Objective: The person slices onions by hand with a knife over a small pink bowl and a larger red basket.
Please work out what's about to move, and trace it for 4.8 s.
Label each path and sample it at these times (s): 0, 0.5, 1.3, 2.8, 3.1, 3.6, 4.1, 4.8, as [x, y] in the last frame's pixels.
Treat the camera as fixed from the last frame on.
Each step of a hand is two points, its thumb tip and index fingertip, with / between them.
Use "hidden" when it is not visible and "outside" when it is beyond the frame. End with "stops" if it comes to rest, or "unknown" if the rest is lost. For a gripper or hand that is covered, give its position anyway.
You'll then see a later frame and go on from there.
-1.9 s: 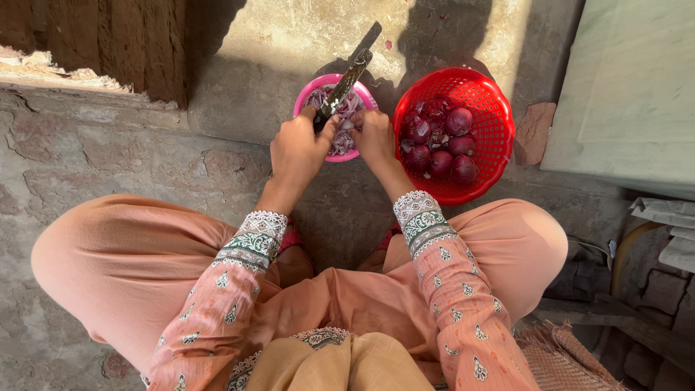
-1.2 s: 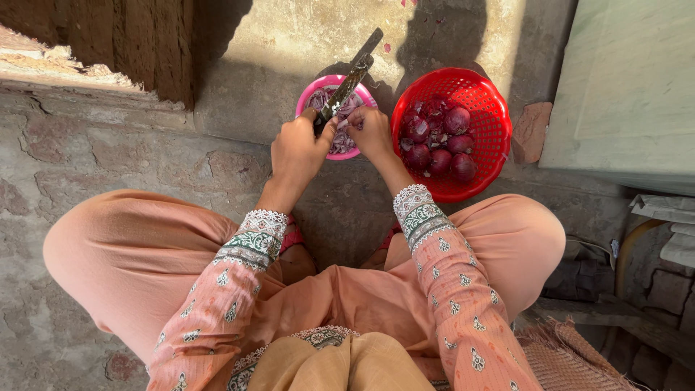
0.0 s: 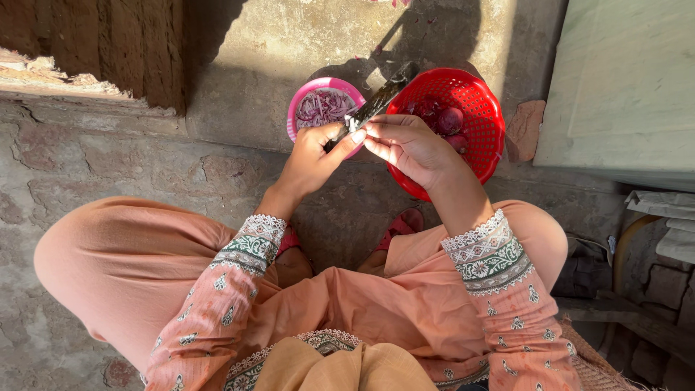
knife with dark blade and wooden handle: [357, 118] [357, 120] [355, 121] [355, 125] [339, 123] [317, 122] [320, 129] [316, 123]
left hand: [359, 137]/[357, 137] [364, 146]/[355, 142] [365, 151]/[350, 148] [356, 136]/[344, 149] [354, 134]/[324, 136] [330, 118]/[310, 136] [338, 128]/[307, 141] [311, 128]/[306, 133]
right hand: [375, 125]/[368, 123] [375, 135]/[362, 133] [374, 139]/[361, 134] [371, 133]/[364, 131] [364, 128]/[358, 123] [361, 129]/[352, 122] [364, 132]/[353, 110] [360, 156]/[350, 116]

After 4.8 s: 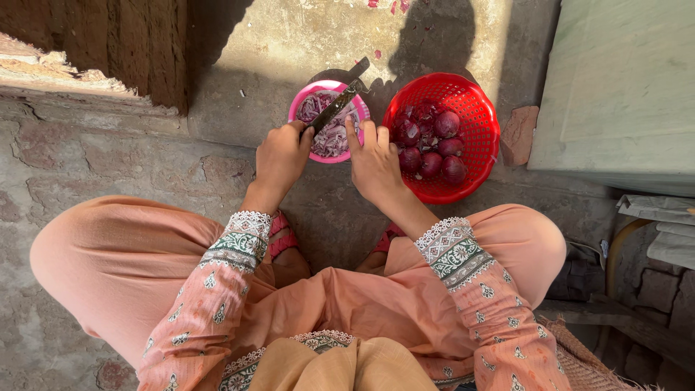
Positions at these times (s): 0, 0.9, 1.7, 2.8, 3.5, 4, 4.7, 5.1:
knife with dark blade and wooden handle: [316, 125] [339, 117] [327, 131] stops
bunch of small onion scraps: hidden hidden [288, 48] hidden hidden hidden [317, 97] [340, 111]
left hand: [312, 129]/[307, 134] [326, 143]/[326, 123] [259, 108]/[255, 101] [199, 29]/[190, 27] [198, 40]/[196, 40] [195, 23]/[188, 24] [299, 83]/[298, 93] [313, 68]/[308, 68]
right hand: [360, 157]/[350, 118] [353, 150]/[355, 145] [285, 49]/[281, 41] [254, 23]/[246, 22] [260, 29]/[252, 22] [257, 27]/[248, 21] [325, 102]/[318, 94] [349, 118]/[338, 109]

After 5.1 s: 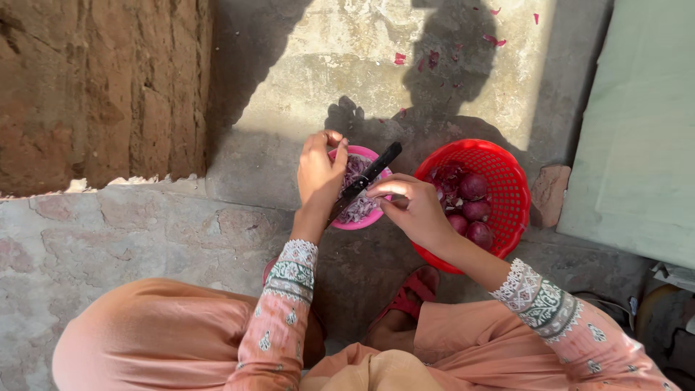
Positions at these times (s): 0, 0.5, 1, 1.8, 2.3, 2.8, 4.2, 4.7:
bunch of small onion scraps: [371, 194] [423, 216] [411, 211] [386, 198] [358, 193] [360, 185] [365, 159] [364, 149]
left hand: [343, 142]/[337, 140] [363, 65]/[365, 58] [358, 61]/[373, 53] [310, 127]/[308, 116] [255, 39]/[239, 16] [241, 47]/[243, 37] [220, 54]/[216, 32] [224, 59]/[215, 27]
right hand: [380, 203]/[369, 193] [438, 222]/[426, 209] [425, 210]/[409, 206] [388, 207]/[382, 188] [365, 196]/[355, 189] [368, 189]/[357, 181] [371, 164]/[364, 152] [370, 153]/[361, 142]

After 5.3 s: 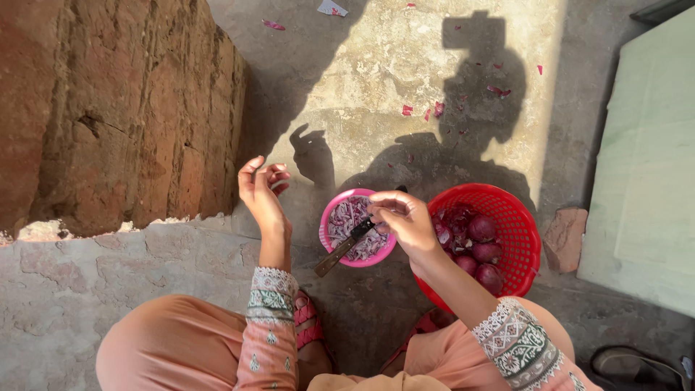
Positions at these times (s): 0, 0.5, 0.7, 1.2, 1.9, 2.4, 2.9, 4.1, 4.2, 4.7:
knife with dark blade and wooden handle: [361, 231] [344, 218] [345, 211] [342, 256] [364, 302] [363, 286] [388, 320] [393, 301] stops
small onion piece: hidden hidden hidden hidden hidden [392, 284] [406, 305] [391, 305] [390, 303] [392, 299]
left hand: [264, 171]/[260, 161] [335, 231]/[332, 213] [329, 229]/[335, 219] [329, 260]/[329, 237] [354, 326]/[356, 294] [359, 299]/[359, 283] [399, 332]/[385, 336] [390, 313]/[388, 332] stops
right hand: [379, 210]/[373, 201] [365, 210]/[362, 198] [382, 221]/[380, 207] [387, 277]/[386, 263] [391, 273]/[388, 264] [401, 296]/[396, 281] [417, 322]/[408, 303] [398, 317]/[389, 304] [397, 316]/[389, 302] [398, 309]/[394, 294]

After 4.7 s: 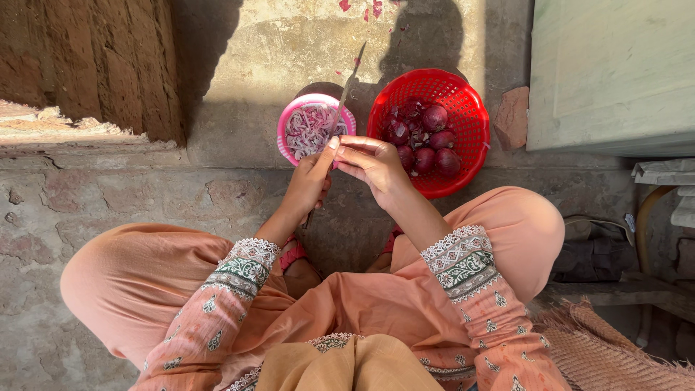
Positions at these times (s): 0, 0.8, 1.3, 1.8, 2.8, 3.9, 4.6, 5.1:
knife with dark blade and wooden handle: [331, 134] [331, 136] [313, 131] [291, 130] [288, 156] [291, 155] [290, 151] [316, 146]
small onion piece: hidden hidden hidden hidden hidden hidden [337, 125] [341, 146]
left hand: [330, 142]/[334, 172] [328, 140]/[324, 174] [303, 122]/[306, 144] [296, 132]/[280, 144] [279, 177]/[277, 171] [283, 172]/[282, 164] [286, 158]/[278, 162] [335, 163]/[327, 152]
right hand: [344, 150]/[339, 142] [342, 150]/[340, 139] [342, 134]/[340, 124] [367, 123]/[363, 111] [394, 114]/[389, 102] [352, 130]/[353, 129] [337, 130]/[338, 119] [357, 141]/[344, 136]

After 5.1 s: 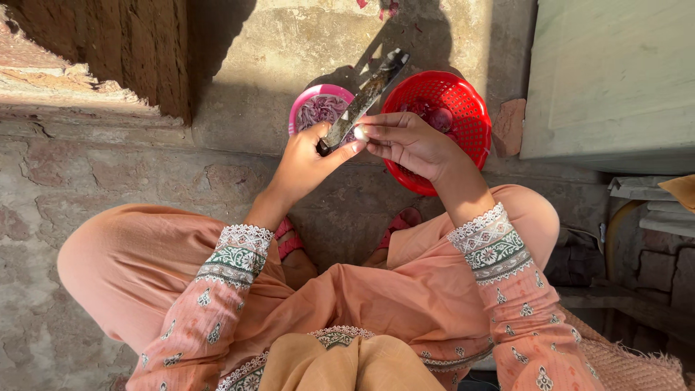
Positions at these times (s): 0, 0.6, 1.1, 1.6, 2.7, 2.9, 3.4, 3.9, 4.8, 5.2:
knife with dark blade and wooden handle: [340, 128] [359, 125] stops
left hand: [359, 145]/[349, 135] [362, 148]/[354, 151] [360, 139]/[347, 152] [358, 144]/[352, 145] [357, 145]/[342, 146] [358, 145]/[337, 148] [357, 145]/[339, 153] [353, 139]/[343, 155] [358, 149]/[340, 144] [353, 143]/[337, 151]
right hand: [376, 129]/[363, 123] [371, 137]/[364, 135] [370, 129]/[362, 130] [366, 136]/[357, 135] stops

